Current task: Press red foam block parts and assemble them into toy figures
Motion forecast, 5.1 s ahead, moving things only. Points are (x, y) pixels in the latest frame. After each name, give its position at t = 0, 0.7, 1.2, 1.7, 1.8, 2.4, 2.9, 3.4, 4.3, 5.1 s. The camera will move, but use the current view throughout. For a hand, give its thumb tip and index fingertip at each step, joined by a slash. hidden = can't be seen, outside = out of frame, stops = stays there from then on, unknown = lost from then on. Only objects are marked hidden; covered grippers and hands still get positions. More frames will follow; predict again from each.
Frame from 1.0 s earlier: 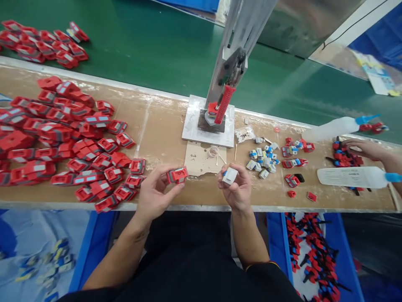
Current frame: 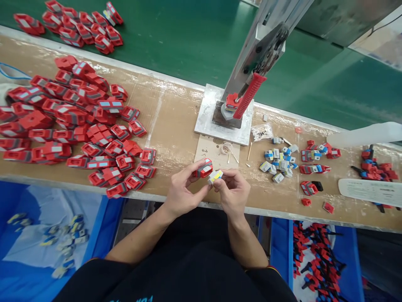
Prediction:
red toy torso block: (205, 169) (203, 168) (211, 179) (217, 150) (213, 142) (231, 117) (228, 110) (231, 110) (230, 95) (235, 98)
grey, yellow and blue toy waist piece: (215, 177) (210, 178) (214, 191) (217, 162) (212, 152) hidden hidden hidden (223, 107) hidden
assembled red toy torso with grey waist: (233, 101) (233, 101) (233, 101) (233, 101) (233, 101) (233, 101) (233, 101) (233, 103) (285, 100) (314, 91)
press lever with red handle: (249, 96) (249, 96) (249, 96) (249, 96) (249, 96) (282, 86) outside outside outside outside
left hand: (213, 184)/(210, 161) (207, 185)/(216, 166) (210, 196)/(208, 164) (216, 165)/(216, 143) (211, 153)/(209, 137) (220, 121)/(233, 120) (219, 114)/(230, 108) (224, 115)/(234, 104) (227, 109)/(224, 92) (231, 111)/(233, 96)
right hand: (212, 177)/(215, 174) (204, 185)/(211, 180) (215, 193)/(208, 171) (216, 167)/(220, 150) (221, 159)/(226, 141) (295, 129)/(272, 102) (290, 66)/(290, 58) (234, 113)/(233, 102) (284, 98)/(280, 90) unknown

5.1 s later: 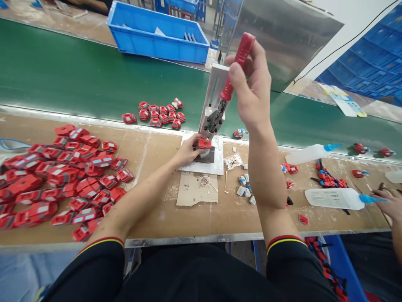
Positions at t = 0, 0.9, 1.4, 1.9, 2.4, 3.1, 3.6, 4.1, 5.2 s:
press lever with red handle: (237, 66) (214, 154) (209, 148) stops
bunch of red toy torso blocks: (158, 114) (158, 114) (158, 114) (179, 113) (181, 108) (155, 114) (158, 125) (142, 133) (152, 143)
left hand: (205, 150)/(205, 139) (206, 150)/(207, 140) (204, 151)/(207, 140) (179, 130)/(179, 120) (179, 128)/(182, 118) (161, 103)/(159, 98) (170, 115)/(172, 115) (141, 118)/(142, 114) (161, 132)/(163, 134)
right hand: (241, 69)/(232, 34) (212, 155)/(224, 154) (201, 154)/(213, 160) (229, 130)/(231, 127) (195, 126)/(196, 105) (181, 106)/(177, 104) unknown

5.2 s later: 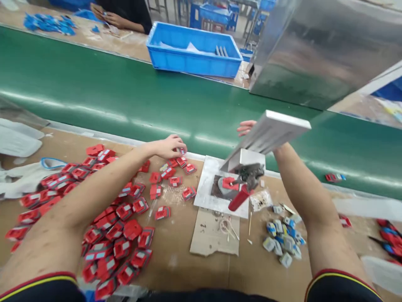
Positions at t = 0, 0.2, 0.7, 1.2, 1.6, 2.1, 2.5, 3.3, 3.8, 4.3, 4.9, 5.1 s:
red toy torso block: (188, 194) (188, 194) (188, 194) (188, 194) (178, 222) (193, 226) (201, 202) (214, 220) (215, 234) (213, 233) (210, 225) (209, 223)
bunch of red toy torso blocks: (173, 169) (170, 176) (166, 183) (156, 183) stops
wooden cotton swab: (233, 231) (233, 231) (233, 231) (233, 231) (233, 231) (233, 231) (233, 231) (240, 229) (229, 239) (227, 238) (238, 232) (229, 225)
left hand: (184, 156)/(185, 157) (179, 165)/(177, 166) (195, 189)/(197, 167) (189, 211)/(184, 200) (178, 229)/(181, 223) (193, 241)/(198, 225) (211, 227)/(206, 198) (218, 238)/(213, 219) (220, 246)/(220, 232) (219, 245)/(220, 233) (213, 236)/(214, 226) (213, 234)/(215, 223)
right hand: (244, 128)/(241, 127) (274, 138)/(271, 130) (383, 290)/(364, 250) (296, 268)/(293, 261) (274, 250)/(268, 244) (259, 229)/(255, 220) (242, 243)/(242, 235) (246, 235)/(249, 238) (236, 246)/(241, 248) (233, 244)/(237, 250) (240, 235)/(243, 242) (231, 228)/(229, 235)

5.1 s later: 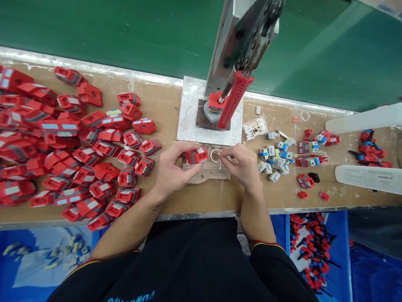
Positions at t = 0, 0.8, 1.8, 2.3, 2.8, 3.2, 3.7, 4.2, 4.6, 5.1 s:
red toy torso block: (197, 155) (200, 157) (197, 157) (188, 150) (192, 153) (197, 153) (177, 139) (189, 148) (190, 154) (188, 165)
grey, yellow and blue toy waist piece: hidden hidden hidden (285, 164) (270, 169) (243, 156) (192, 156) (200, 156) (196, 166) (190, 180)
wooden cotton swab: (218, 154) (214, 163) (232, 156) (228, 161) (228, 161) hidden hidden hidden hidden hidden
left hand: (200, 161)/(201, 150) (203, 163)/(205, 151) (202, 162)/(202, 150) (194, 155)/(181, 137) (198, 161)/(191, 143) (196, 161)/(196, 139) (174, 146)/(169, 126) (196, 164)/(191, 137) (201, 171)/(190, 138) (201, 189)/(184, 151)
right hand: (220, 154)/(219, 161) (219, 163)/(222, 167) (233, 156)/(235, 161) (284, 164)/(283, 159) (264, 174)/(265, 162) (255, 166)/(238, 139) (198, 155)/(190, 147) (203, 155)/(199, 151) (200, 166)/(201, 143) (198, 190)/(188, 152)

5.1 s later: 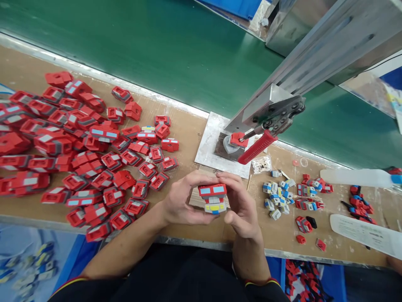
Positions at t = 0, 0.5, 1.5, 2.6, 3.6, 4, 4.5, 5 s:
red toy torso block: (239, 140) (239, 140) (239, 140) (232, 159) (283, 183) (287, 184) (286, 182) (283, 180)
grey, yellow and blue toy waist piece: hidden hidden hidden (240, 177) (310, 199) (311, 202) (307, 199) (300, 195)
red toy torso block: (212, 190) (215, 192) (213, 152) (221, 176) (229, 134) (234, 130) (228, 122) (227, 139)
grey, yellow and blue toy waist piece: (215, 206) (216, 206) (207, 159) (209, 183) (226, 147) (234, 143) (230, 133) (226, 149)
press lever with red handle: (257, 148) (257, 148) (252, 146) outside stops
left hand: (220, 216)/(219, 181) (219, 222)/(221, 186) (205, 164)/(221, 156) (209, 194)/(235, 174) (231, 157)/(228, 126) (240, 147)/(228, 124) (236, 134)/(224, 117) (230, 149)/(231, 131)
right hand: (221, 217)/(215, 180) (220, 213)/(218, 182) (239, 184)/(237, 163) (247, 188)/(255, 165) (290, 196)/(296, 190) (306, 201)/(295, 192) (305, 200)/(291, 188) (293, 189)/(287, 174)

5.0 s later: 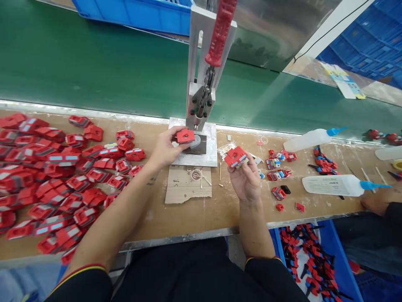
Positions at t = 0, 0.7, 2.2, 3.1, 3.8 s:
red toy torso block: (236, 156) (226, 184) (206, 183) stops
grey, yellow and blue toy waist piece: (242, 163) (233, 184) (205, 182) (205, 182) hidden
red toy torso block: (185, 136) (197, 135) stops
press lever with red handle: (221, 29) (221, 29) (199, 142) (194, 141) (192, 134)
left hand: (189, 144)/(187, 129) (195, 142)/(197, 127) stops
right hand: (242, 161)/(239, 151) (232, 186)/(226, 184) (202, 126)/(204, 110) (194, 149)/(210, 142) (189, 145)/(203, 149)

